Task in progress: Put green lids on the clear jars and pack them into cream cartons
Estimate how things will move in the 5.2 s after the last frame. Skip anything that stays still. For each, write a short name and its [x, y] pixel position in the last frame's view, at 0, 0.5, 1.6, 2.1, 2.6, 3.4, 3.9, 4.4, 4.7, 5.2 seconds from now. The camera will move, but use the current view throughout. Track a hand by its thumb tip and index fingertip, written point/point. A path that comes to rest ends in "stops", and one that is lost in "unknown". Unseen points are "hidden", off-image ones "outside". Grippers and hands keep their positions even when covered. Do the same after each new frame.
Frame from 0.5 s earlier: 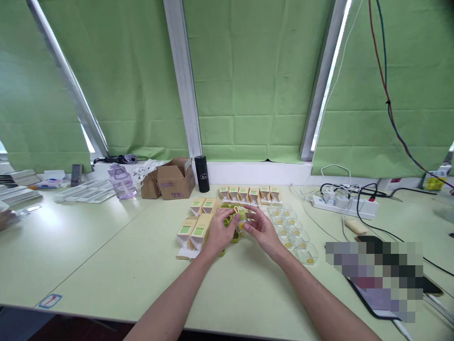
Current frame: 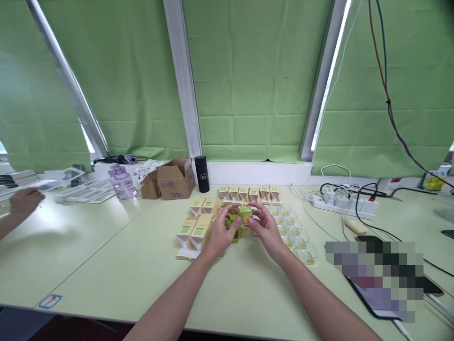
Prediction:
clear jar with yellow sticker: [245, 218] [245, 219] [252, 216] [250, 216] [249, 218] [247, 234] [252, 245] [254, 249] stops
green lid: [245, 211] [245, 213] [252, 210] [248, 211] [245, 215] [247, 227] [252, 239] [253, 242] stops
cream carton with green label: [275, 195] [275, 195] [275, 195] [275, 195] [275, 195] [275, 195] [275, 195] [274, 193] [278, 186] [270, 165]
left hand: [241, 216]/[239, 206] [245, 221]/[242, 209] [242, 219]/[241, 209] [245, 219]/[240, 206] [245, 224]/[240, 204] [250, 238]/[250, 222] [256, 253]/[258, 236] [257, 258]/[261, 238] [258, 259]/[260, 236] [245, 220]/[247, 219]
right hand: [247, 218]/[249, 206] [247, 219]/[248, 209] [259, 212]/[257, 208] [254, 215]/[260, 202] [247, 222]/[258, 203] [267, 205]/[264, 198] [279, 199]/[276, 197] [274, 196]/[274, 199] [279, 194]/[282, 193] [273, 180]/[274, 172]

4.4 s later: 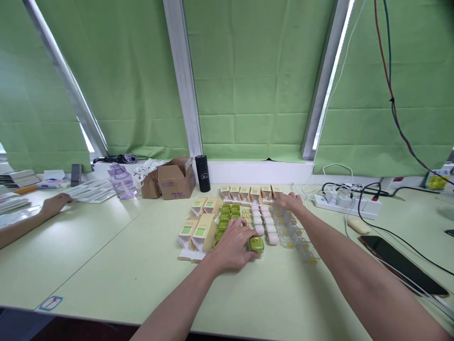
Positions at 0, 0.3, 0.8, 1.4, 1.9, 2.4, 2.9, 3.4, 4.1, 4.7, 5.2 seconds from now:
cream carton with green label: [277, 193] [281, 186] [275, 165] [242, 200] [251, 203] [256, 205] [266, 228] [259, 225] [263, 218] [260, 210] [260, 209]
left hand: [259, 259]/[264, 238] [261, 259]/[262, 236] [247, 220]/[249, 219] [241, 212]/[241, 203] [244, 214]/[243, 205] [247, 216]/[241, 206] [242, 224]/[249, 212] [248, 229]/[245, 218] [247, 225]/[245, 206] [244, 215]/[235, 204] [244, 215]/[240, 206]
right hand: [275, 196]/[276, 199] [281, 193]/[283, 193] [275, 180]/[276, 172] [253, 228]/[246, 207] [259, 226]/[249, 212] [264, 224]/[260, 211] [263, 225]/[260, 208] [265, 228]/[256, 215] [259, 224]/[258, 208] [259, 223]/[260, 207] [259, 221]/[255, 210]

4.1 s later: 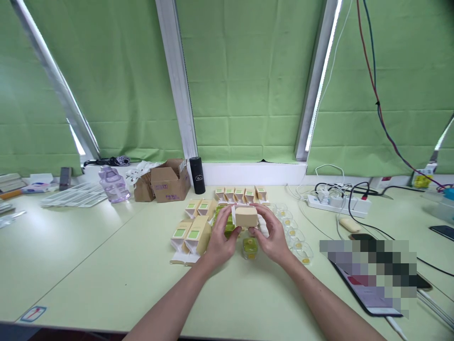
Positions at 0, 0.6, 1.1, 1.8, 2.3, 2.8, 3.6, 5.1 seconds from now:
left hand: [240, 226]/[238, 207] [237, 216]/[229, 206] [237, 216]/[233, 207] [242, 226]/[242, 212] [242, 226]/[242, 212] [240, 224]/[241, 214] [241, 224]/[241, 215] [243, 227]/[239, 210]

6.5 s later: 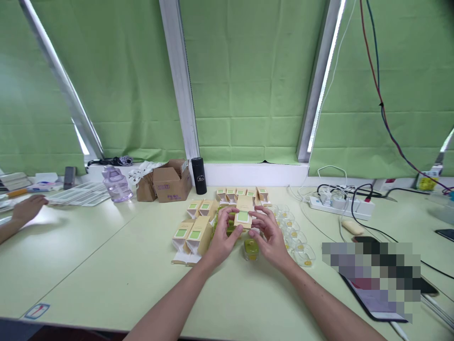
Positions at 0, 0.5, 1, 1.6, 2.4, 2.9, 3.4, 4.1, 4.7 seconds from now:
clear jar with yellow sticker: [252, 255] [252, 255] [252, 255] [252, 255] [252, 255] [252, 255] [252, 250] [267, 213] [267, 214]
green lid: [251, 246] [251, 246] [251, 246] [251, 246] [251, 246] [251, 246] [252, 242] [269, 207] [269, 206]
cream carton with green label: [244, 213] [245, 213] [245, 214] [243, 211] [238, 209] [235, 212] [235, 214] [254, 245] [252, 246]
left hand: [243, 224]/[239, 212] [244, 223]/[240, 213] [244, 223]/[239, 215] [244, 224]/[240, 210] [242, 219]/[238, 207] [237, 218]/[229, 206] [235, 220]/[228, 209] [247, 251]/[249, 232] [247, 241]/[247, 238]
right hand: [250, 230]/[249, 214] [252, 228]/[250, 215] [252, 226]/[249, 217] [249, 228]/[247, 214] [252, 232]/[249, 213] [253, 240]/[250, 234] [257, 249]/[252, 242] [273, 212]/[271, 203] [273, 211]/[270, 203]

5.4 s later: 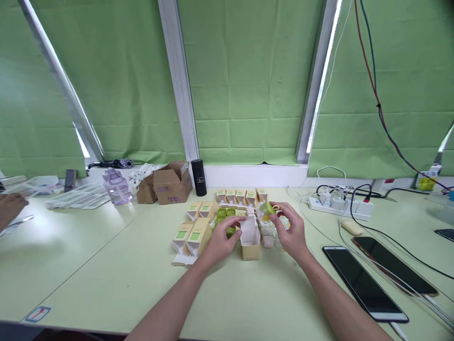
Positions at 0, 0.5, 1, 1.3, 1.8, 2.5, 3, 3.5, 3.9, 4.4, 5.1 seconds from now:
clear jar with yellow sticker: [265, 215] [255, 223] [255, 225] [253, 230] [251, 238] [250, 244] hidden hidden hidden hidden hidden
green lid: [267, 208] [257, 217] [257, 219] [255, 224] [251, 230] [249, 238] [249, 241] stops
left hand: [243, 230]/[247, 220] [237, 236]/[245, 216] [235, 238]/[245, 216] [235, 239]/[245, 215] [235, 240]/[245, 216] [235, 240]/[245, 216] [236, 240]/[245, 216] [235, 240]/[245, 216] [234, 240]/[244, 217] [235, 237]/[244, 218] [245, 234]/[244, 219]
right hand: [272, 214]/[269, 204] [262, 222]/[256, 212] [261, 224]/[255, 214] [258, 229]/[251, 219] [256, 236]/[252, 229] [255, 235]/[253, 239] [254, 236]/[252, 240] [254, 235]/[252, 240] [265, 226]/[258, 222] [264, 231]/[257, 219] [261, 233]/[256, 216]

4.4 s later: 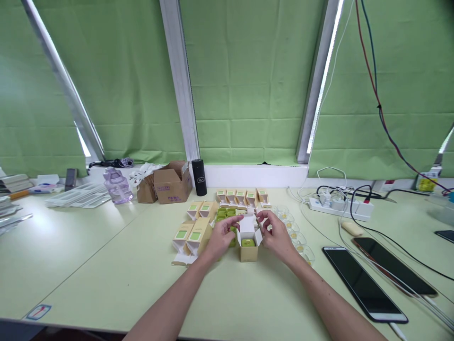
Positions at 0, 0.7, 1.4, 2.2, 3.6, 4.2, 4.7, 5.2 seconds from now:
left hand: [234, 237]/[244, 218] [245, 233]/[244, 219] [243, 236]/[242, 221] [242, 236]/[239, 222] [240, 237]/[243, 234] [248, 236]/[248, 231] stops
right hand: [264, 231]/[257, 219] [261, 233]/[256, 215] [256, 233]/[254, 216] [253, 236]/[253, 214] [254, 242]/[253, 240] [255, 246]/[254, 244] stops

